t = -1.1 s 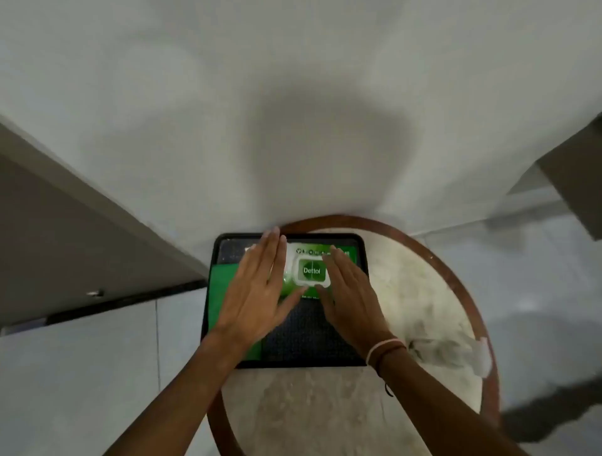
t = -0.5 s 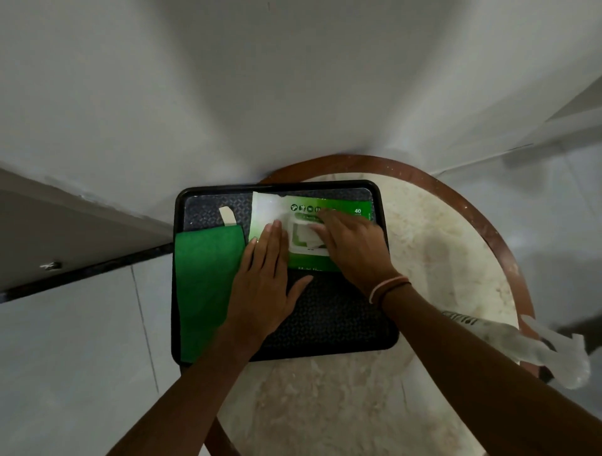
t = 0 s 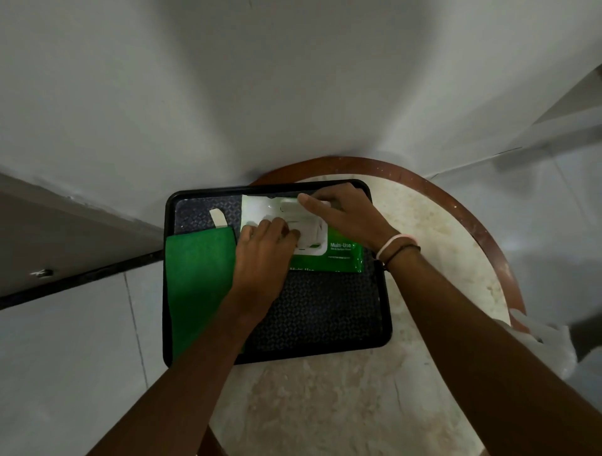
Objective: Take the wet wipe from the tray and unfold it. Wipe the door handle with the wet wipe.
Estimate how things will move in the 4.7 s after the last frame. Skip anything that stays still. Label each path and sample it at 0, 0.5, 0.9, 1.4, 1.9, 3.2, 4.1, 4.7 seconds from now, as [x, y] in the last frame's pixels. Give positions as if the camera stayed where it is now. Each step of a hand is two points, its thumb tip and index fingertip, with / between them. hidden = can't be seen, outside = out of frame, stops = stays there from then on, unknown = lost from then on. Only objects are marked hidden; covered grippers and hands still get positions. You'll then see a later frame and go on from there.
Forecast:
left hand: [282, 253]/[286, 238] [216, 258]/[230, 269] unknown
right hand: [302, 199]/[303, 208] [287, 267]/[269, 236] unknown

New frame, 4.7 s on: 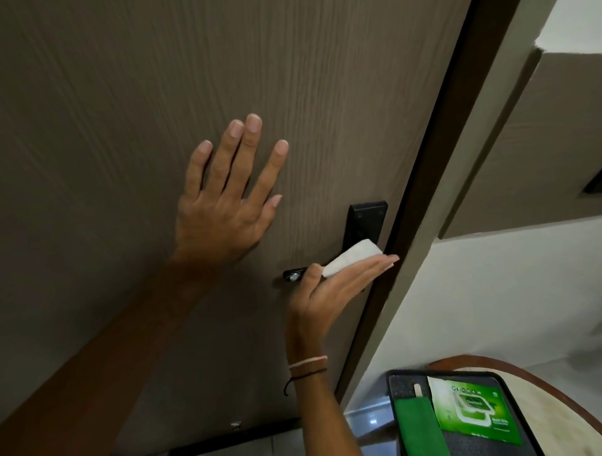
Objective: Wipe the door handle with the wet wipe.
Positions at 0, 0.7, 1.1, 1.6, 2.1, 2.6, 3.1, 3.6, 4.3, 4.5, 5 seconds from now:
white wet wipe: [353, 258] [353, 258] [297, 269] [353, 258] [313, 267] [359, 255] [315, 271] [362, 254] [352, 259] [359, 250] [321, 263]
right hand: [319, 256]/[382, 254] [310, 282]/[363, 240] [247, 303]/[274, 255] [291, 287]/[317, 252] [277, 292]/[277, 260] [304, 289]/[326, 249] [268, 300]/[269, 262] [333, 293]/[350, 252] [330, 287]/[349, 237] [313, 290]/[329, 245] [294, 287]/[279, 264]

